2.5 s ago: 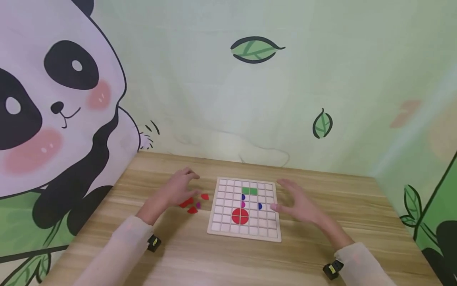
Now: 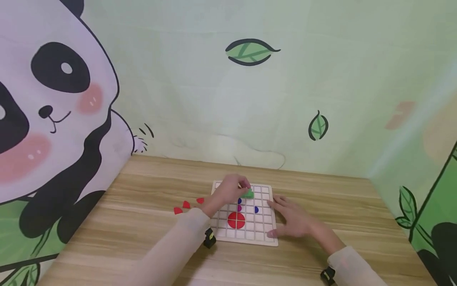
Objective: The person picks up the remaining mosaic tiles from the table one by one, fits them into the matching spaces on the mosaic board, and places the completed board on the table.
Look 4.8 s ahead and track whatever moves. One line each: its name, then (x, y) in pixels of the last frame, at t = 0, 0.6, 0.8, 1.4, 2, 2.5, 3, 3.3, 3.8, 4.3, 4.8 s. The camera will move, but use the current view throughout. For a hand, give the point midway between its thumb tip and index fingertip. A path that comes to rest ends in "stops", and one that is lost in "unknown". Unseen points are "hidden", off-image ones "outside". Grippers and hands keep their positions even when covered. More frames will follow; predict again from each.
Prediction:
green square tile: (249, 193) (258, 194) stops
magenta semicircle tile: (194, 209) (194, 209) (194, 209) (194, 209) (194, 209) (194, 209) (194, 209) (194, 209) (195, 210) (195, 208) (203, 200)
left hand: (245, 186) (254, 187) (254, 187) (255, 190) (247, 186) (222, 181) (204, 190) (197, 199) (196, 205) (195, 205) (204, 199)

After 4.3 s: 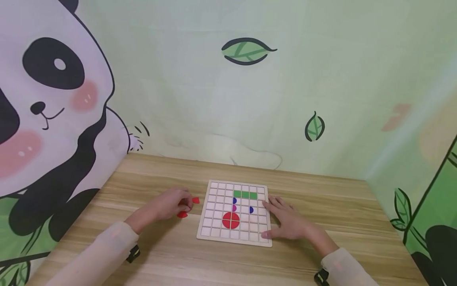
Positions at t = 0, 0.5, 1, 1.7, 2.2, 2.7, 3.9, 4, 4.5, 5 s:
magenta semicircle tile: (190, 207) (198, 200) (218, 197) (244, 199) (252, 201) stops
left hand: (190, 204) (200, 199) (219, 194) (242, 193) (250, 193) (249, 196) (221, 189) (214, 188) (199, 193) (198, 196)

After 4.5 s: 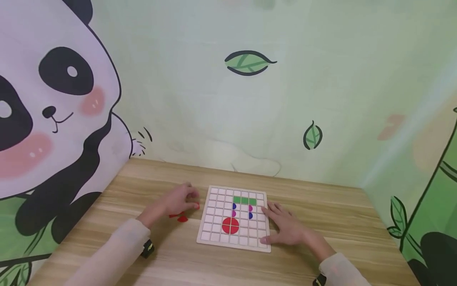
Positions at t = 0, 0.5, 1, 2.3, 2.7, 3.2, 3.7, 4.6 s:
red quarter-circle tile: (196, 207) (197, 205) (196, 205) (233, 208) (243, 214) (244, 222) stops
left hand: (199, 198) (198, 200) (197, 201) (231, 202) (242, 205) (244, 213) (243, 215) (214, 204)

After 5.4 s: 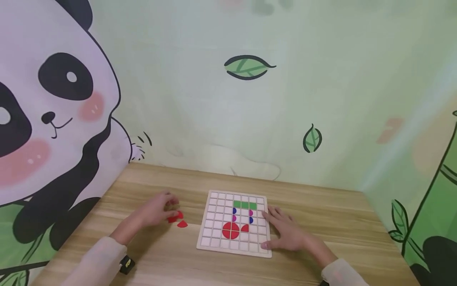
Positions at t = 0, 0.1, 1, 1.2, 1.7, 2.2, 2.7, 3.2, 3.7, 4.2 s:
red quarter-circle tile: (180, 214) (180, 214) (180, 214) (180, 214) (182, 217) (193, 211) (232, 218) (251, 225) (254, 229) (253, 229)
left hand: (180, 204) (180, 206) (179, 209) (180, 207) (184, 211) (193, 205) (229, 212) (248, 216) stops

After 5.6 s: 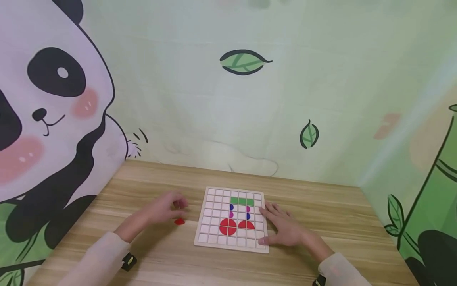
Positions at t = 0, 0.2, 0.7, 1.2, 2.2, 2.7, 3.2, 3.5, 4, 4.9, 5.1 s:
red quarter-circle tile: (179, 222) (179, 222) (181, 221) (182, 221) (216, 211) (232, 219) (242, 230) stops
left hand: (188, 206) (182, 210) (183, 215) (184, 215) (215, 206) (229, 212) (239, 220) (239, 223) stops

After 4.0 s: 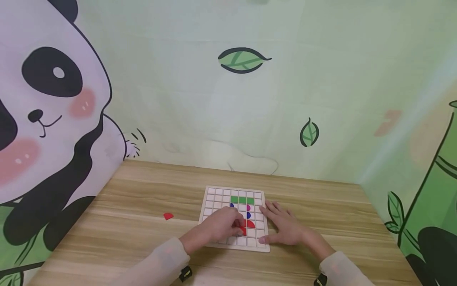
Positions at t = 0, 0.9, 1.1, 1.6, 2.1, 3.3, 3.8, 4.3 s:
red quarter-circle tile: (169, 216) (169, 216) (169, 216) (169, 216) hidden (173, 217) (205, 212) (226, 212)
left hand: (240, 225) (239, 224) (240, 225) (225, 216) (189, 205) (175, 212) (203, 207) (221, 206)

